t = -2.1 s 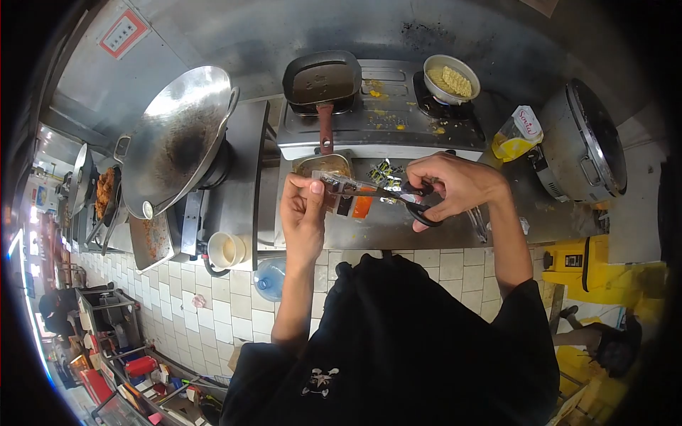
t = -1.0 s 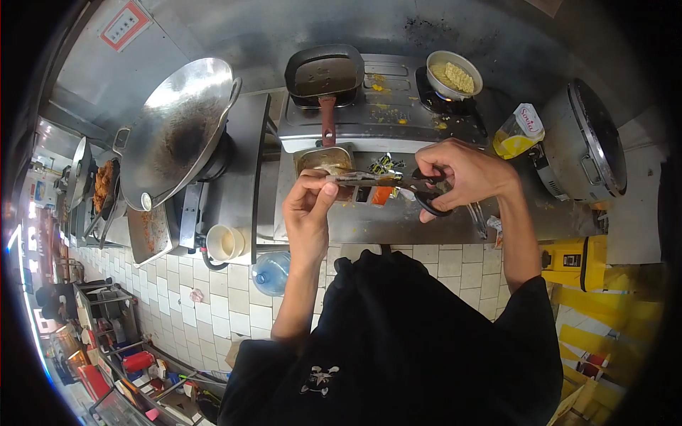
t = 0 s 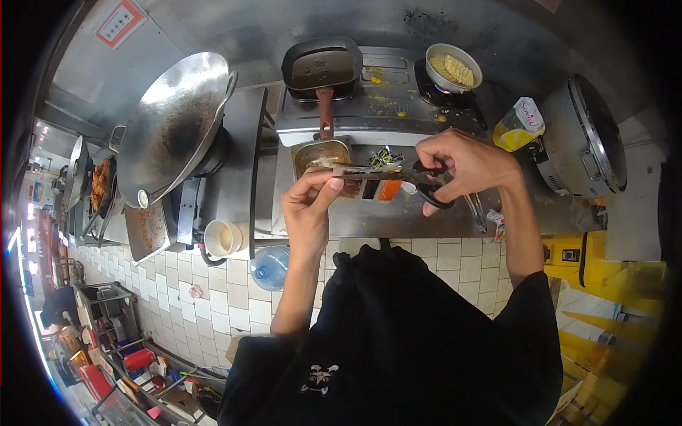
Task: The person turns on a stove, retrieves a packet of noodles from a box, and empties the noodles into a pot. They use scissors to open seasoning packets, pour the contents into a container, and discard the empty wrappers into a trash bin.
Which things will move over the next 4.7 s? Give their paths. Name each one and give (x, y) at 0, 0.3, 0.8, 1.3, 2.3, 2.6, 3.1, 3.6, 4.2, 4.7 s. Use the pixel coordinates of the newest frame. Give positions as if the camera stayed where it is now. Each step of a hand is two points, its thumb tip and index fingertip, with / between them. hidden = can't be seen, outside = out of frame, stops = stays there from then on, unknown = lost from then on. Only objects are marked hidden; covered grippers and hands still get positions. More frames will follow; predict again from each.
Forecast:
black-handled scissors: (401, 176) (400, 176) (402, 181) (398, 181) (401, 203) stops
clear sauce and oil sachet: (372, 187) (374, 190) (375, 192) (376, 193) (323, 178) (320, 174) (315, 169) (323, 169) stops
left hand: (339, 182)/(339, 175) (341, 183)/(341, 176) (343, 182)/(343, 173) (354, 183)/(354, 178) (315, 174)/(316, 173) (307, 164)/(309, 164) (307, 161)/(309, 162) (321, 167)/(317, 157) (315, 163)/(312, 156) (324, 170)/(317, 160)
right hand: (429, 211)/(450, 166) (426, 211)/(444, 167) (420, 216)/(440, 173) (416, 217)/(439, 179) (400, 207)/(411, 203) (357, 192)/(364, 184) (328, 171)/(331, 170) (328, 162)/(328, 161) stops

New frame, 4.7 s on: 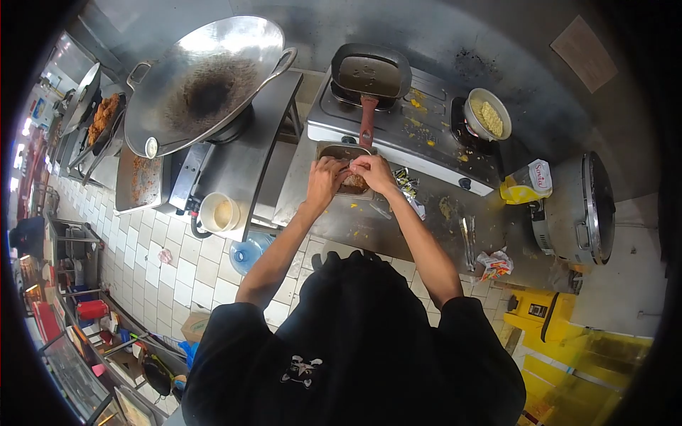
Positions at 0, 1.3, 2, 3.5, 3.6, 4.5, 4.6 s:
clear sauce and oil sachet: (351, 173) (355, 170) (359, 168) (352, 173) (355, 181) (362, 170) (383, 190)
left hand: (350, 175)/(346, 164) (358, 174)/(364, 173) (365, 174)/(369, 176) (352, 171)/(356, 171) (358, 179)/(362, 179) (365, 235)/(371, 237) (357, 255)/(359, 257)
right hand: (351, 168)/(353, 166) (363, 171)/(365, 171) (360, 169)/(366, 169) (346, 161)/(353, 165) (354, 170)/(359, 175) (365, 174)/(369, 174) (382, 190)/(382, 188)

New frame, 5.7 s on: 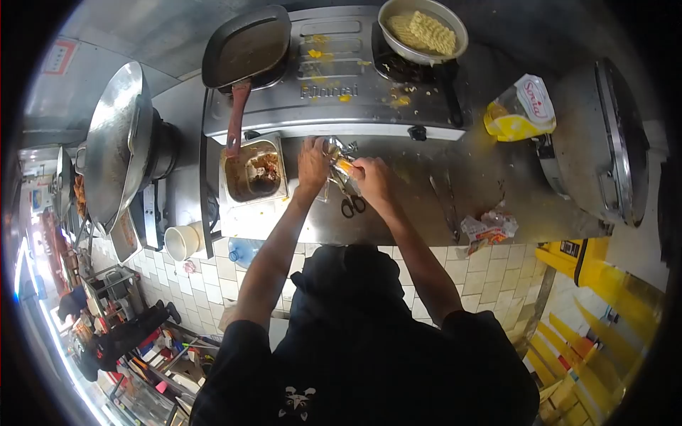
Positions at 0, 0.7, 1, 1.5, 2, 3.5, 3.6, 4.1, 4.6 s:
clear sauce and oil sachet: (345, 167) (364, 170) (350, 183) (344, 228) (325, 251) (313, 246) stops
silver foil seasoning packet: (337, 158) (321, 164) (333, 179) (309, 208) (289, 239) (280, 239) stops
small foil strip: hidden (339, 148) (339, 148) (339, 148) (339, 148) (350, 161) stops
left hand: (330, 154)/(325, 141) (320, 165)/(316, 163) (328, 190)/(338, 172) (324, 215)/(324, 211) (301, 242)/(302, 239) (291, 239)/(293, 235) stops
right hand: (352, 170)/(358, 164) (366, 175)/(372, 170) (354, 187)/(359, 183) (335, 219)/(331, 213) (337, 150)/(332, 146) (355, 169)/(358, 165) (357, 169)/(358, 163) (370, 171)/(371, 167) (352, 170)/(357, 164)

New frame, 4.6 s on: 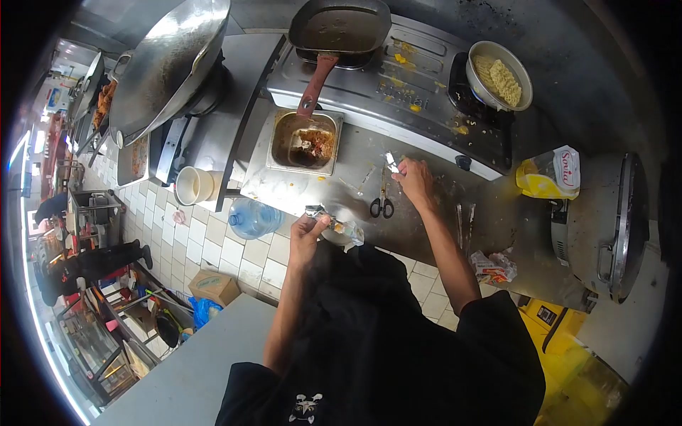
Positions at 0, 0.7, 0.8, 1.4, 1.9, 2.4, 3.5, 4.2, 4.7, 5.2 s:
black-handled scissors: (382, 199) (382, 199) (382, 199) (382, 199) (382, 199) (354, 186) (366, 194) (387, 202) (387, 202) hidden
clear sauce and oil sachet: (346, 230) (351, 227) (349, 225) (350, 225) (325, 234) (302, 229) (280, 232) (389, 290) (495, 336) (557, 342)
silver foil seasoning packet: (318, 213) (323, 209) (322, 207) (330, 208) (296, 223) (273, 217) (261, 209) (383, 267) (505, 317) (567, 328)
small foil strip: (391, 163) (390, 166) (387, 167) (341, 208) hidden hidden hidden hidden hidden hidden
white and orange noodle wrapper: (493, 266) (493, 266) (493, 266) (493, 266) (493, 266) (493, 266) (493, 266) (486, 263) (497, 334) (514, 368)
left hand: (328, 219)/(327, 216) (331, 216)/(332, 212) (331, 212)/(332, 209) (338, 214)/(341, 210) (299, 222)/(300, 222) (275, 215)/(277, 213) (262, 214)/(265, 211) (385, 269)/(385, 267) (506, 320)/(505, 316) (568, 332)/(566, 329)
right hand: (395, 175)/(402, 171) (394, 176)/(398, 173) (385, 179)/(389, 176) (344, 216)/(350, 210) (365, 191)/(377, 179) (355, 197)/(358, 187) (359, 199)/(361, 195) (487, 270)/(487, 267) (500, 338)/(499, 337) (513, 373)/(511, 372)

